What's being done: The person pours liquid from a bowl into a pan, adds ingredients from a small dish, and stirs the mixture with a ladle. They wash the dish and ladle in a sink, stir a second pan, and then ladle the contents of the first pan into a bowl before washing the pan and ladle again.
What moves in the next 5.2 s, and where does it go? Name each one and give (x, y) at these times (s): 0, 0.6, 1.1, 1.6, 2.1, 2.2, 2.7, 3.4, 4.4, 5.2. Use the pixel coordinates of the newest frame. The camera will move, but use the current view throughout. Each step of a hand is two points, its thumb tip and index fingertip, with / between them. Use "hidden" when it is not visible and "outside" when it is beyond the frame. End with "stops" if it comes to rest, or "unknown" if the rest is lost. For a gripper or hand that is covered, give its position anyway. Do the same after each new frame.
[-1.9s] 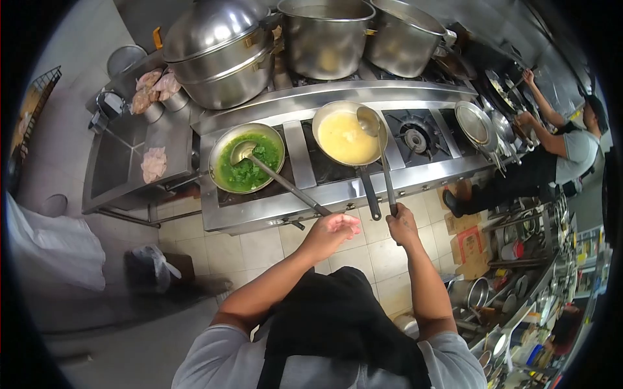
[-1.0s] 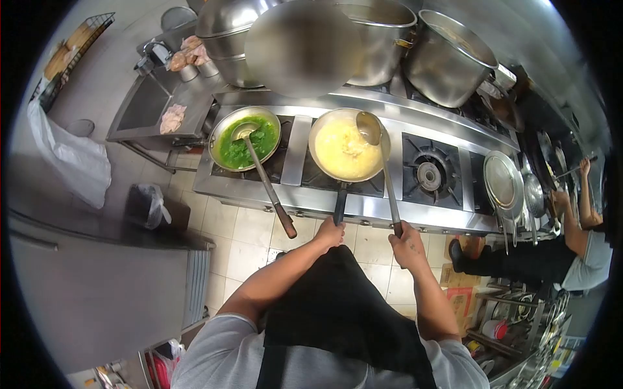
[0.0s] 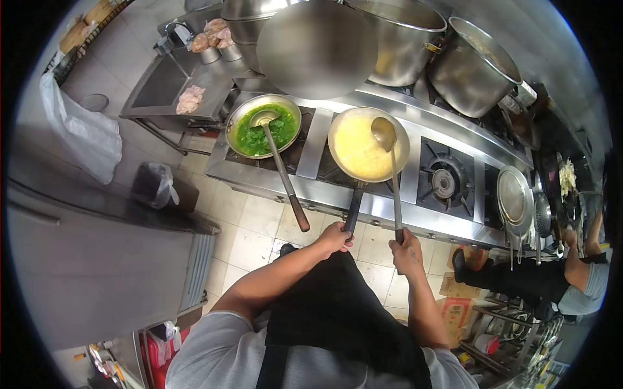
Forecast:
long steel ladle, green-coated: (282, 169) (282, 169) (282, 169) (270, 165) (245, 176) (249, 169) (247, 173) (237, 168) (248, 176) (248, 176)
long steel ladle, yellow-coated: (395, 190) (375, 193) (379, 186) stops
left hand: (350, 230)/(351, 229) (350, 237)/(344, 235) (230, 146)/(235, 139) (182, 122)/(183, 121) (187, 122)/(188, 121) (186, 121)/(187, 120) (182, 121)/(183, 119) (181, 120)/(182, 119) (234, 210)/(234, 213) (248, 250)/(248, 250)
right hand: (393, 239)/(397, 234) (391, 226)/(379, 227) (307, 210)/(321, 190) (251, 189)/(258, 190) (223, 204)/(232, 203) (227, 201)/(237, 197) (219, 203)/(229, 203) (215, 208)/(226, 201) (352, 343)/(375, 343) outside

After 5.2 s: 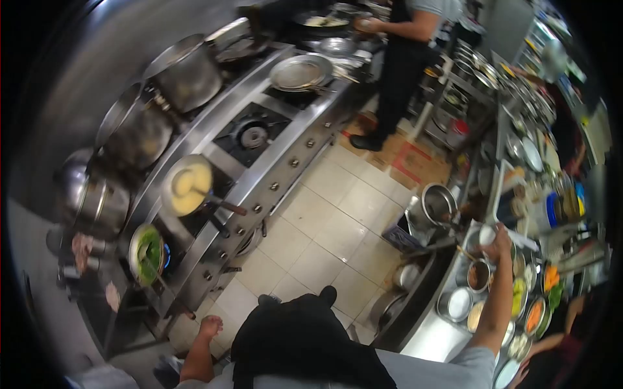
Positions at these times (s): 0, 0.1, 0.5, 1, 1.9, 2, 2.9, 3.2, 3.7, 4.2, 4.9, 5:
steel cup of white liquid: (482, 239) (480, 240) (485, 241) (491, 225) (142, 255) (115, 259) (114, 281) (109, 283) (112, 279) stops
flat bag of raw chicken pieces: (113, 297) (113, 297) (113, 297) (113, 297) (113, 297) (113, 297) (113, 297) (113, 297) (99, 281) (100, 277) (104, 285) (104, 285)
left hand: (219, 318)/(221, 319) (222, 318)/(224, 319) (228, 326)/(228, 326) (228, 340)/(228, 341) (243, 377)/(246, 378) (235, 382)/(239, 384) (182, 359)/(185, 360) (125, 320)/(119, 318) (100, 283)/(98, 281) (106, 284)/(104, 280) (167, 337)/(167, 338) (192, 346)/(193, 346)
right hand: (479, 248)/(499, 219) (477, 248)/(498, 218) (476, 246)/(493, 218) (485, 231)/(497, 204) (157, 260)/(126, 219) (125, 271)/(100, 239) (106, 292)/(96, 278) (100, 296)/(89, 280) (123, 278)/(124, 259) (122, 294)/(122, 277) (202, 305)/(204, 288) (213, 303)/(217, 288)

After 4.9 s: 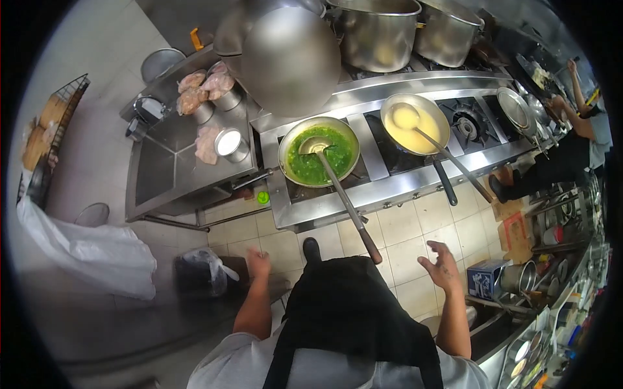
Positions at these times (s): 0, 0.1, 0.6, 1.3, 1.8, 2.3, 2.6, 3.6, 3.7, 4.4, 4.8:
long steel ladle, green-coated: (343, 197) (343, 197) (343, 197) (341, 194) (356, 199) (336, 177) (356, 197) (342, 185) (346, 182) (353, 181) (345, 197)
left hand: (262, 250)/(258, 249) (281, 272)/(277, 271) (286, 288)/(286, 289) (292, 282)/(288, 281) (289, 283)/(286, 282) (287, 271)/(285, 273) (286, 272)/(283, 270) (256, 194)/(252, 184) (259, 199)/(256, 188) (300, 224)/(296, 219) (302, 224)/(299, 220)
right hand: (422, 258)/(432, 242) (421, 260)/(430, 246) (406, 269)/(407, 255) (352, 235)/(358, 215) (367, 243)/(368, 232) (357, 214)/(357, 195) (389, 230)/(384, 211) (368, 227)/(369, 208) (368, 224)/(371, 206) (363, 209)/(365, 197) (353, 229)/(354, 226)

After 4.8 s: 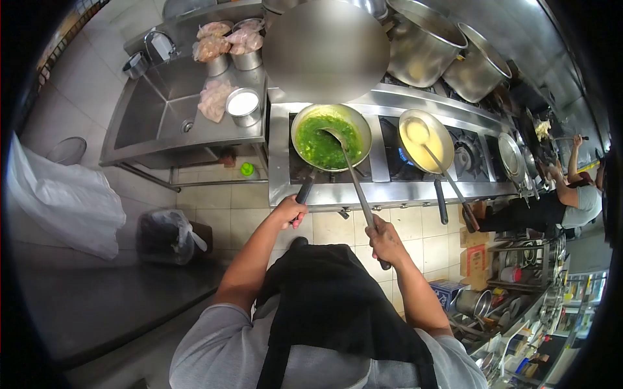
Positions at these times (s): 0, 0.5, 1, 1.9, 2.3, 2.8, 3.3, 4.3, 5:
long steel ladle, green-coated: (359, 193) (369, 177) (363, 173) (374, 182) (374, 183) (369, 197) (372, 191) (367, 187) (362, 170)
left hand: (307, 209)/(304, 204) (309, 206)/(304, 204) (305, 208)/(299, 207) (304, 205)/(298, 201) (304, 206)/(300, 203) (304, 207)/(300, 207) (304, 206)/(301, 206) (304, 206)/(299, 206) (306, 195)/(307, 197)
right hand: (369, 226)/(368, 223) (381, 213)/(379, 206) (376, 201)/(378, 192) (389, 216)/(391, 209) (382, 209)/(383, 212) (377, 229)/(375, 224) (385, 226)/(380, 222) (390, 225)/(393, 206) (370, 202)/(371, 197)

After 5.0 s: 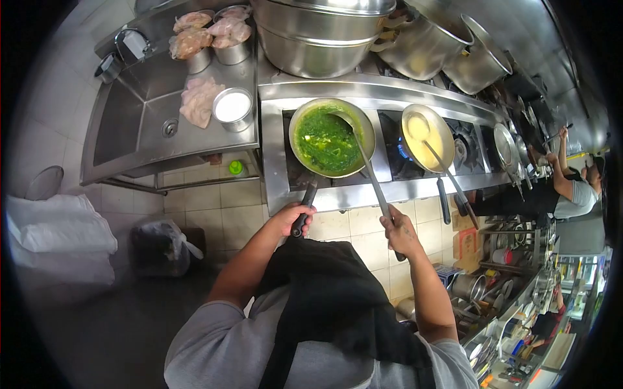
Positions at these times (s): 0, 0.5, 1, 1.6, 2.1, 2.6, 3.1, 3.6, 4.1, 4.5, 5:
frying pan with green soup: (331, 138) (332, 137) (331, 136) (337, 144) (392, 183) (458, 322) outside outside outside stops
long steel ladle, green-coated: (374, 182) (361, 201) (369, 182) (366, 206) (413, 272) (433, 388) outside outside outside outside outside
left hand: (312, 209)/(313, 210) (315, 210)/(314, 211) (313, 202)/(313, 209) (308, 215)/(304, 212) (314, 250)/(308, 249) (387, 349)/(381, 350) outside outside outside stops
right hand: (384, 217)/(383, 210) (377, 243)/(371, 241) (381, 234)/(387, 217) (368, 232)/(364, 224) (395, 307)/(394, 293) outside outside outside outside outside outside

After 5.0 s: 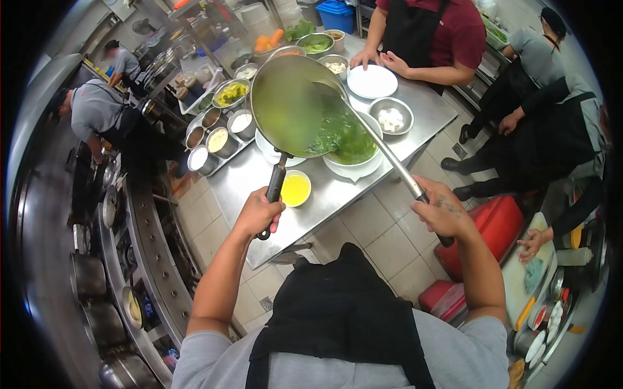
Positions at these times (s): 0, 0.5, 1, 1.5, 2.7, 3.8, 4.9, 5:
frying pan with green soup: (299, 107) (304, 102) (315, 95) (318, 90) (319, 95) (87, 264) outside outside
long steel ladle, green-coated: (387, 154) (389, 153) (386, 165) (375, 174) (403, 184) (121, 263) outside outside
left hand: (284, 204)/(279, 201) (279, 202)/(275, 199) (270, 194)/(270, 189) (263, 185)/(261, 182) (257, 187)/(251, 183) (160, 309)/(157, 304) outside outside
right hand: (418, 201)/(410, 190) (426, 208)/(415, 191) (424, 237)/(423, 207) (411, 236)/(412, 211) (444, 248)/(440, 220) (177, 317)/(175, 297) outside outside

